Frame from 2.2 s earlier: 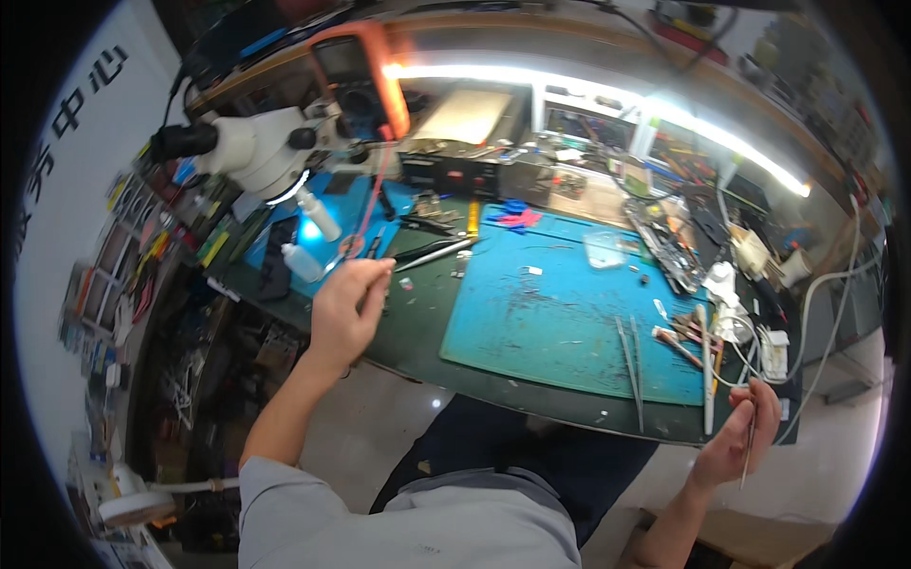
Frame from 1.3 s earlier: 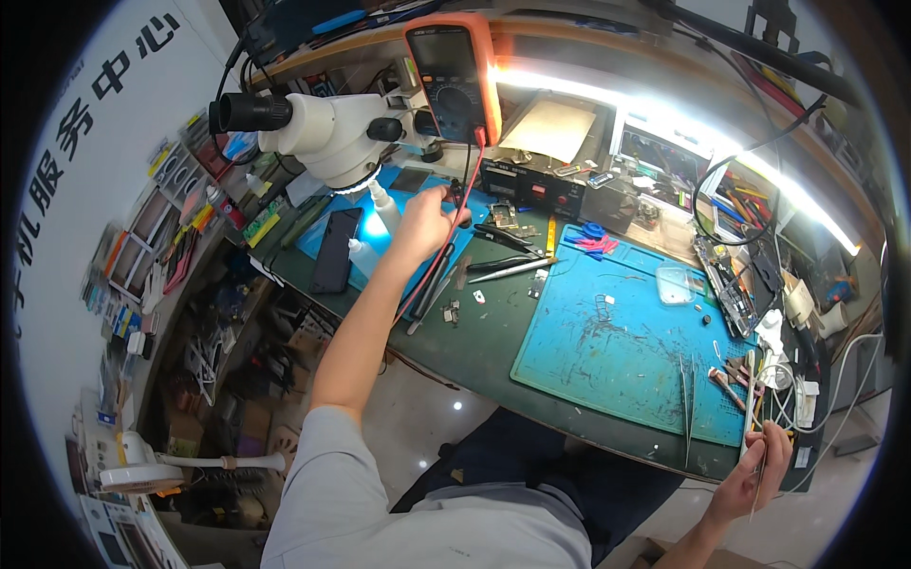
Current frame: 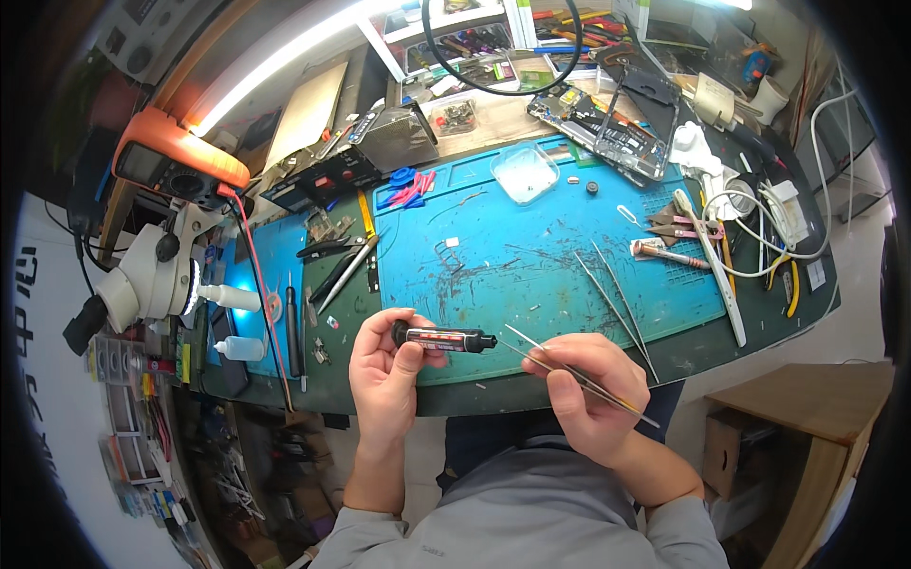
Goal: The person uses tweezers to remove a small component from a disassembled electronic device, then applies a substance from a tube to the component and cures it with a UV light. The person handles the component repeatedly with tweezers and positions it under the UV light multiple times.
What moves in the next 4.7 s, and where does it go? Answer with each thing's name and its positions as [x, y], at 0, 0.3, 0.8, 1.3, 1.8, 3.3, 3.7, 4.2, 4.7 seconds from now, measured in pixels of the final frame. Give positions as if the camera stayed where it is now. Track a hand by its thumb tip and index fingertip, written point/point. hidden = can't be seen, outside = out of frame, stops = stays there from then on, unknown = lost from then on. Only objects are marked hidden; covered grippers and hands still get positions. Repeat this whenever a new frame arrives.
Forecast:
metal tweezers with yellow tape: [584, 380] [583, 381] [590, 376] [596, 373] [593, 375] [583, 389] [582, 388] [585, 383] [564, 374]
black syringe tube of UV glue: [444, 340] [442, 335] [434, 347] [444, 343] [447, 330] [443, 339] [443, 338] [443, 337] [502, 363]
left hand: [413, 343]/[406, 307] [409, 339]/[404, 306] [398, 345]/[386, 310] [403, 338]/[426, 336] [428, 345]/[425, 322] [416, 351]/[421, 325] [416, 351]/[421, 325] [416, 352]/[419, 323] [425, 372]/[482, 354]
right hand: [543, 371]/[544, 348] [550, 369]/[542, 349] [553, 368]/[552, 346] [564, 364]/[564, 345] [562, 368]/[562, 348] [542, 376]/[545, 356] [540, 375]/[543, 356] [545, 370]/[549, 347] [508, 381]/[521, 335]

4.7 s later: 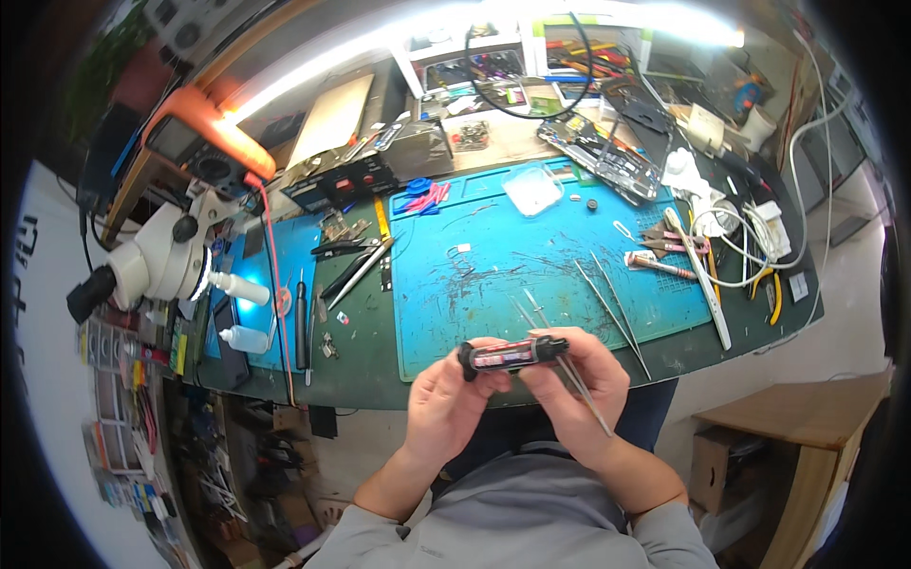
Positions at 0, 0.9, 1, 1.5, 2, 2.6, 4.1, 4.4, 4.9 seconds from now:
metal tweezers with yellow tape: [567, 367] [499, 337] [510, 330] [601, 314] [584, 366] stops
black syringe tube of UV glue: [511, 356] [458, 318] [444, 303] [408, 293] stops
left hand: [436, 365]/[490, 351] [464, 331]/[451, 288] [450, 318]/[436, 282] [429, 310]/[386, 252] [535, 386]/[521, 328] unknown
right hand: [514, 374]/[529, 331] [461, 329]/[461, 293] [477, 318]/[477, 276] [582, 317]/[588, 280] [575, 367]/[566, 337] stops

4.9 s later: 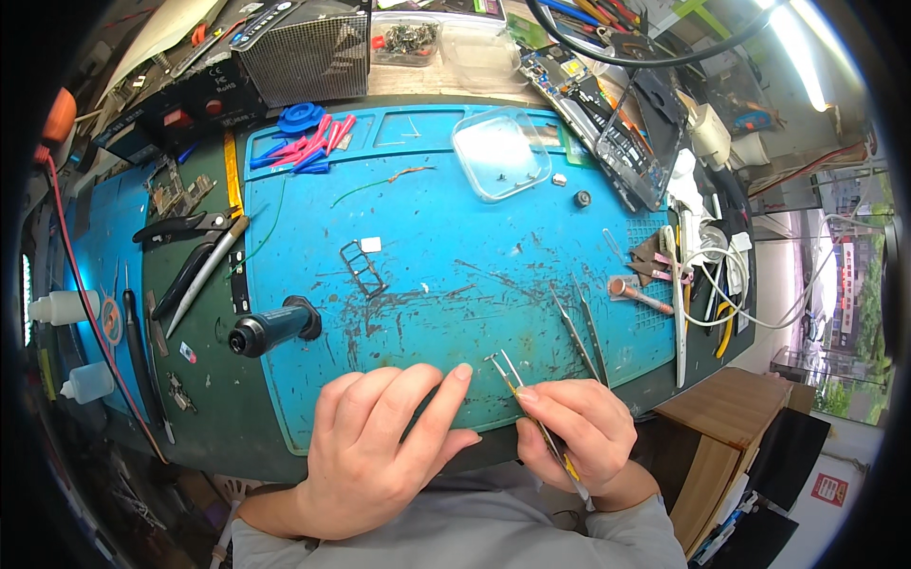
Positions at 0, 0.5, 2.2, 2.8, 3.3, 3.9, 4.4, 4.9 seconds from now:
right hand: [522, 415]/[521, 392] [525, 411]/[522, 387] [524, 400]/[526, 379] stops

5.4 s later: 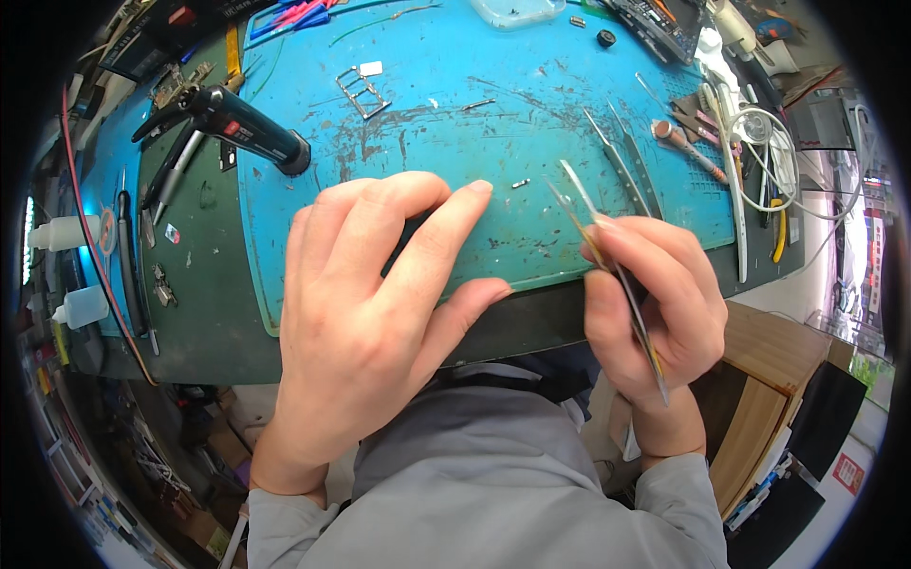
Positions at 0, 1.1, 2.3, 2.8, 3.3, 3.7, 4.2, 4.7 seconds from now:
metal tweezers with yellow tape: [621, 279] [808, 348] [757, 390] [744, 378] [741, 375] [741, 375] [662, 395] [642, 381]
round black UV lamp with white cable: hidden hidden [510, 123] [485, 125] [485, 120] [482, 126] [500, 135] [527, 143]
left hand: [478, 290]/[472, 195] [747, 95]/[739, 60] [487, 168]/[482, 73] [478, 178]/[453, 81] [485, 178]/[456, 80] [481, 179]/[451, 64] [501, 189]/[474, 42] [540, 207]/[522, 44]
right hand: [584, 271]/[597, 219] [799, 328]/[812, 287] [755, 388]/[761, 341] [743, 374]/[745, 331] [741, 373]/[743, 333] [740, 371]/[743, 330] [627, 405]/[661, 384] [613, 375]/[639, 361]

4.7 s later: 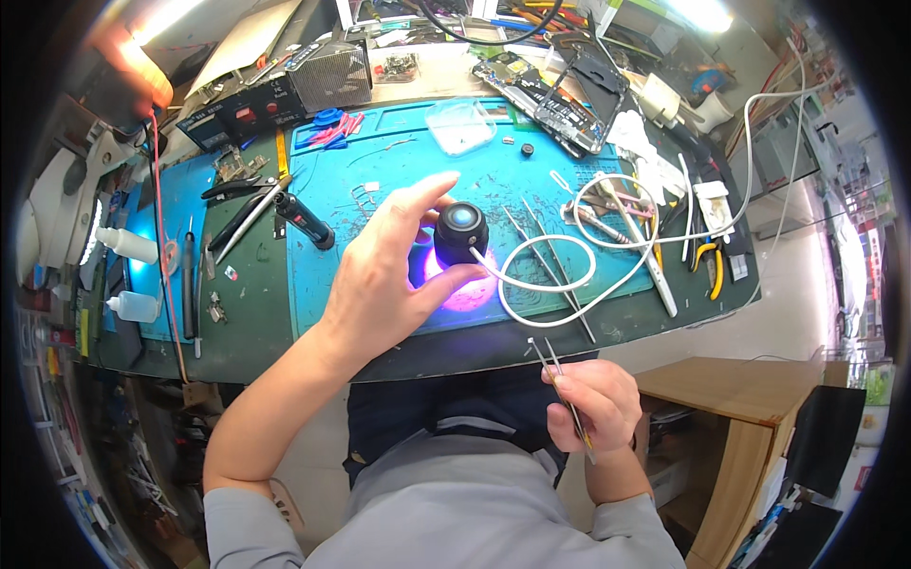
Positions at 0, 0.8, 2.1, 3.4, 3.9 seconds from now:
metal tweezers with yellow tape: [565, 398] [553, 392] [517, 335] [501, 336] [500, 336]
round black UV lamp with white cable: [460, 235] [466, 191] [503, 166] stops
left hand: [477, 276]/[453, 174] [483, 232]/[470, 140] [421, 313]/[439, 267] [446, 351]/[457, 290] [445, 351]/[456, 289]
right hand: [543, 397]/[556, 380] [531, 390]/[538, 369] [498, 327]/[494, 300] [494, 331]/[483, 306] [494, 331]/[483, 306]

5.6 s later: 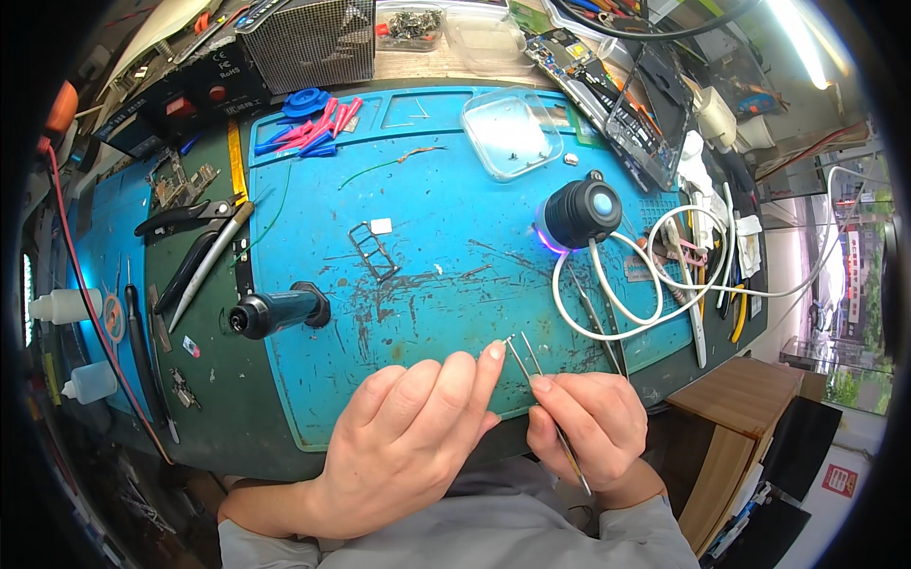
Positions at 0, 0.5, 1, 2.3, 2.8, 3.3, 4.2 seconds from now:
metal tweezers with yellow tape: [551, 413] [552, 414] [555, 410] [558, 404] [558, 406] [560, 405] [703, 427]
tiny silver component: [508, 339] [510, 339] [510, 336] [511, 330] [511, 329] [512, 329] [502, 320]
left hand: [473, 418]/[491, 358] [474, 418]/[491, 360] [476, 413]/[491, 354] [468, 407]/[494, 344] [467, 407]/[494, 343] [466, 407]/[495, 345] [454, 392]/[484, 336]
right hand: [533, 402]/[536, 379] [535, 402]/[537, 381] [537, 399]/[540, 378] [541, 390]/[545, 372] [540, 389]/[543, 370] [542, 389]/[547, 371] [707, 441]/[710, 234]

